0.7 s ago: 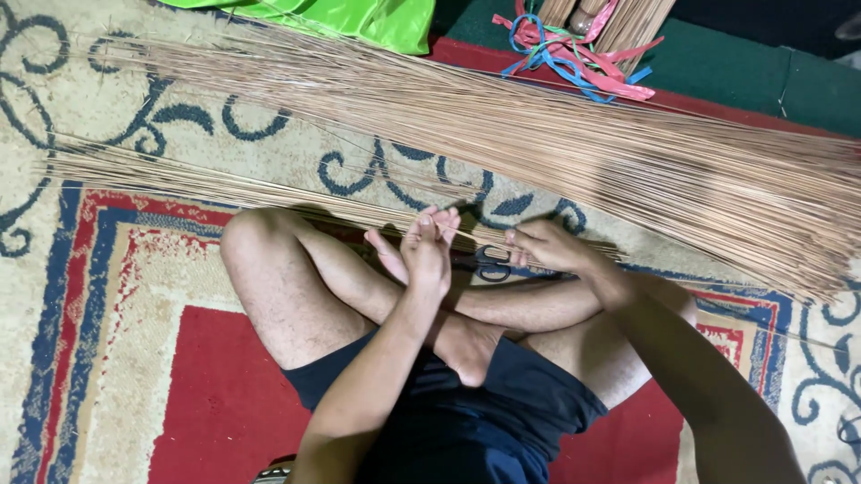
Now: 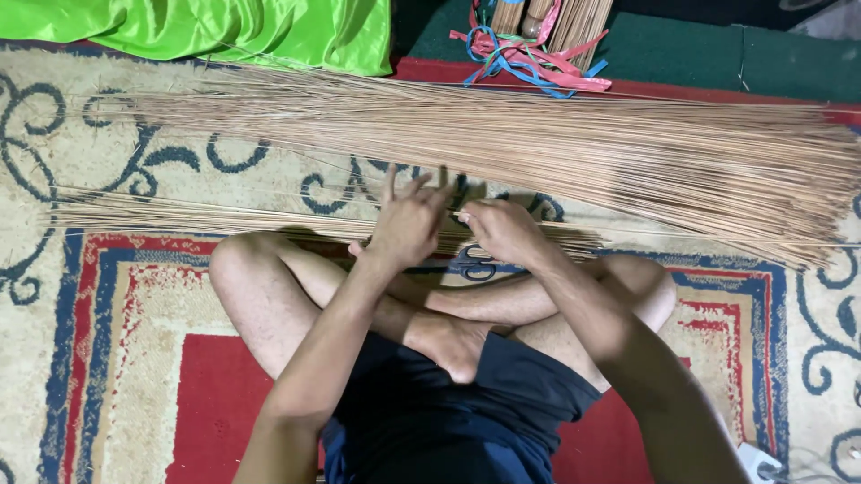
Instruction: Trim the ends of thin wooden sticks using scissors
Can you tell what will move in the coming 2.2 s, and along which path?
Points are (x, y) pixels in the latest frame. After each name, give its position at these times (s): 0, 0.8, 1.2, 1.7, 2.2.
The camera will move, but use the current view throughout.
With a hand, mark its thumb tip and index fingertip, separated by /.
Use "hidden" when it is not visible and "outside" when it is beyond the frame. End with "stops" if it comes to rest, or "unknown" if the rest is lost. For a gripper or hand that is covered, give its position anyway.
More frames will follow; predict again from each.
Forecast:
single thin wooden stick: (424, 211) (431, 221) (450, 224) hidden hidden
left hand: (447, 214)/(454, 191) (433, 232)/(439, 232) (399, 242)/(408, 228) (432, 242)/(439, 234) (435, 239)/(437, 240)
right hand: (469, 219)/(466, 221) (485, 232)/(483, 235) (511, 239)/(505, 239) (498, 246)/(493, 240) (499, 242)/(498, 239)

